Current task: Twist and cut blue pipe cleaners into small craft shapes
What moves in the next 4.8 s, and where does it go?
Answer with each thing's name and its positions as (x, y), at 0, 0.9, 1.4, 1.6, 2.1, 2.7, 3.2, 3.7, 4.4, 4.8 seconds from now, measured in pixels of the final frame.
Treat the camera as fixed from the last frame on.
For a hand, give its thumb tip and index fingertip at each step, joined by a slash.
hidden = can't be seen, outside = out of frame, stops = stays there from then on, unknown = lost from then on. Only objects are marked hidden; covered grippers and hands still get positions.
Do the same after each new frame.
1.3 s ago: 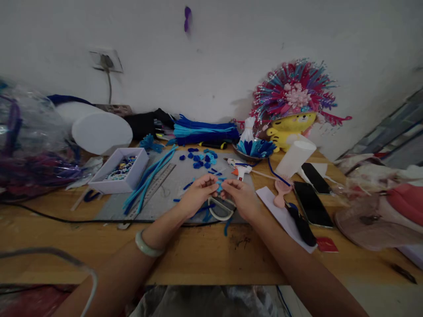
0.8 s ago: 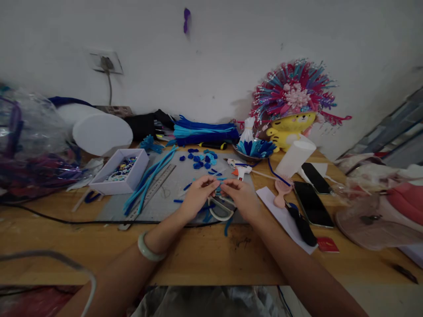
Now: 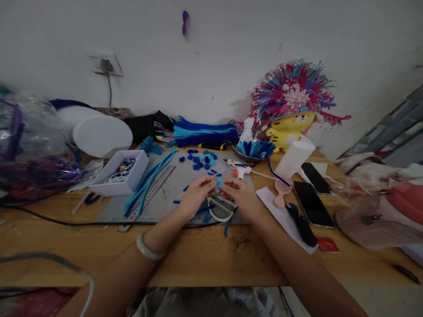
white-handled scissors: (220, 209) (220, 209) (216, 206) (216, 204) (217, 191) (217, 197) (217, 196) (212, 197) (210, 206) (212, 199)
small light blue pipe cleaner coil: (219, 183) (219, 179) (199, 171) (198, 167) (186, 163) (205, 177) (204, 176) (182, 161) hidden hidden
small bunch of light blue pipe cleaners: (150, 180) (150, 180) (150, 180) (150, 180) (150, 180) (150, 180) (150, 180) (150, 180) (160, 166) (161, 158)
left hand: (219, 182)/(217, 185) (219, 180)/(216, 183) (201, 171)/(196, 169) (199, 169)/(196, 166) (185, 163)/(185, 163) (206, 176)/(206, 177) (203, 175)/(203, 174) (179, 159)/(178, 160) (165, 171)/(162, 170) (163, 165)/(160, 161)
right hand: (220, 185)/(221, 183) (220, 182)/(219, 184) (216, 208)/(221, 199) (217, 206)/(222, 201) (221, 183)/(206, 201) (204, 205)/(212, 207) (206, 198)/(213, 208) (212, 205)/(217, 200) (211, 207)/(211, 199) (213, 200)/(213, 193)

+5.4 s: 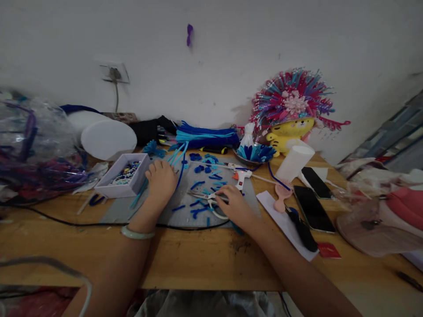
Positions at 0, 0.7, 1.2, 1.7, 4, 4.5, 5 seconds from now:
long light blue pipe cleaner: (174, 156) (173, 158) (169, 154) (167, 198) (167, 198) (189, 161) (209, 148)
thin white stick: (223, 166) (216, 163) (209, 172) hidden hidden hidden (208, 173)
long dark blue pipe cleaner: (181, 173) (177, 186) stops
small bunch of light blue pipe cleaners: (167, 162) (158, 171) (152, 176) stops
left hand: (172, 169)/(168, 167) (174, 171)/(171, 174) (169, 167)/(168, 167) (243, 211)/(246, 207) (246, 194)/(242, 195) (180, 176)/(182, 172) (201, 170)/(201, 170)
right hand: (216, 197)/(216, 196) (223, 165)/(220, 166) (223, 176)/(221, 176) unknown

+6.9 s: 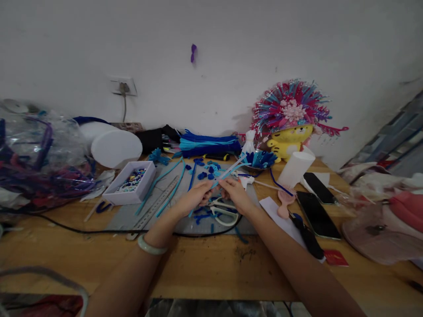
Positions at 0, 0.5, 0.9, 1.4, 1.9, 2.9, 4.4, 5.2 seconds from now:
long light blue pipe cleaner: (224, 174) (249, 163) (228, 157) (223, 158) (213, 160) (237, 181) (233, 170) (215, 175)
thin white stick: (232, 167) hidden hidden hidden (227, 164) (235, 181) (234, 173) (237, 178)
left hand: (216, 182)/(212, 191) (221, 187)/(215, 195) (224, 199)/(219, 201) (227, 204)/(225, 208) (213, 179)/(213, 188) (224, 189)/(217, 196) (218, 189)/(220, 188) (218, 195)/(220, 189)
right hand: (219, 179)/(217, 188) (234, 173)/(231, 178) (228, 176)/(226, 178) (224, 179)/(225, 179) (226, 176)/(221, 184) (221, 180)/(221, 186) (220, 185)/(214, 187) (224, 183)/(219, 187)

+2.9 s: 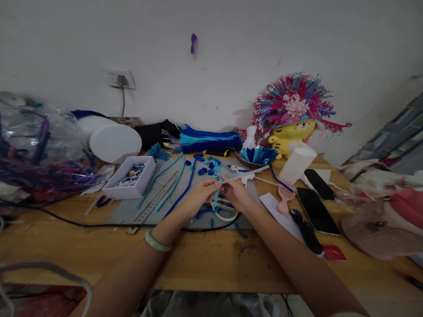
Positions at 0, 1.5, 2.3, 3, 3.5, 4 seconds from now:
long light blue pipe cleaner: (238, 176) (234, 165) (215, 170) (202, 161) (239, 208) (221, 193)
thin white stick: (236, 177) (234, 169) (237, 174) (206, 141) (229, 158) (240, 167)
left hand: (224, 185)/(217, 192) (218, 184)/(221, 184) (218, 190)/(221, 185) (192, 165)/(192, 165) (211, 175)/(202, 183) (218, 181)/(214, 184)
right hand: (222, 175)/(222, 181) (221, 180)/(214, 182) (224, 178)/(220, 182) (225, 182)/(218, 179) (221, 178)/(216, 175) (223, 180)/(215, 181)

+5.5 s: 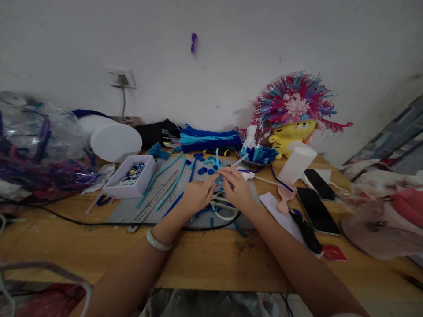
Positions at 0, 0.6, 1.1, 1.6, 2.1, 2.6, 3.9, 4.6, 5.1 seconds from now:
long light blue pipe cleaner: (217, 162) (208, 155) (214, 173) (232, 163) (235, 189) (213, 155) (223, 182) (227, 189) (234, 159)
thin white stick: (235, 164) (234, 160) (228, 161) (235, 161) (227, 159) (240, 169) (240, 170) (235, 168) (236, 171)
left hand: (215, 185)/(217, 176) (215, 187)/(219, 179) (213, 182)/(214, 171) (216, 179)/(218, 172) (212, 175)/(212, 170) (218, 184)/(221, 180) (220, 188)/(222, 180) (217, 181)/(221, 176) (216, 182)/(220, 176)
right hand: (224, 178)/(214, 172) (224, 178)/(218, 175) (232, 175)/(227, 169) (223, 180)/(215, 177) (217, 180)/(215, 176) (222, 177)/(220, 177) (229, 181)/(216, 179) (225, 180)/(215, 173) (224, 175)/(225, 173)

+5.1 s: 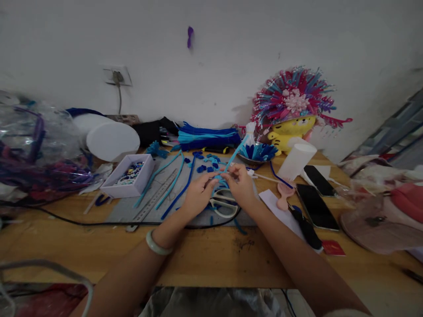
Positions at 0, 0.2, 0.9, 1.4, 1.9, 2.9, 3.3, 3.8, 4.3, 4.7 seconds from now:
long light blue pipe cleaner: (233, 157) (221, 162) (222, 179) (237, 172) (220, 169) (217, 176) (228, 170) (227, 169) (244, 163) (256, 158)
thin white stick: (235, 169) (235, 167) (236, 168) (234, 171) (234, 167) (235, 168) (234, 170) (227, 167) (218, 166) (215, 183)
left hand: (216, 180)/(220, 174) (216, 180)/(219, 176) (217, 181)/(222, 177) (214, 179)/(219, 174) (215, 181)/(219, 176) (213, 179)/(217, 174) (211, 177)/(215, 173) (213, 179)/(215, 170) (203, 167)/(211, 165) (208, 181)/(207, 188)
right hand: (223, 173)/(225, 171) (223, 173)/(220, 175) (228, 178)/(222, 179) (223, 176)/(217, 180) (223, 172)/(222, 176) (224, 180)/(215, 178) (221, 175)/(220, 184) (223, 171)/(221, 174) unknown

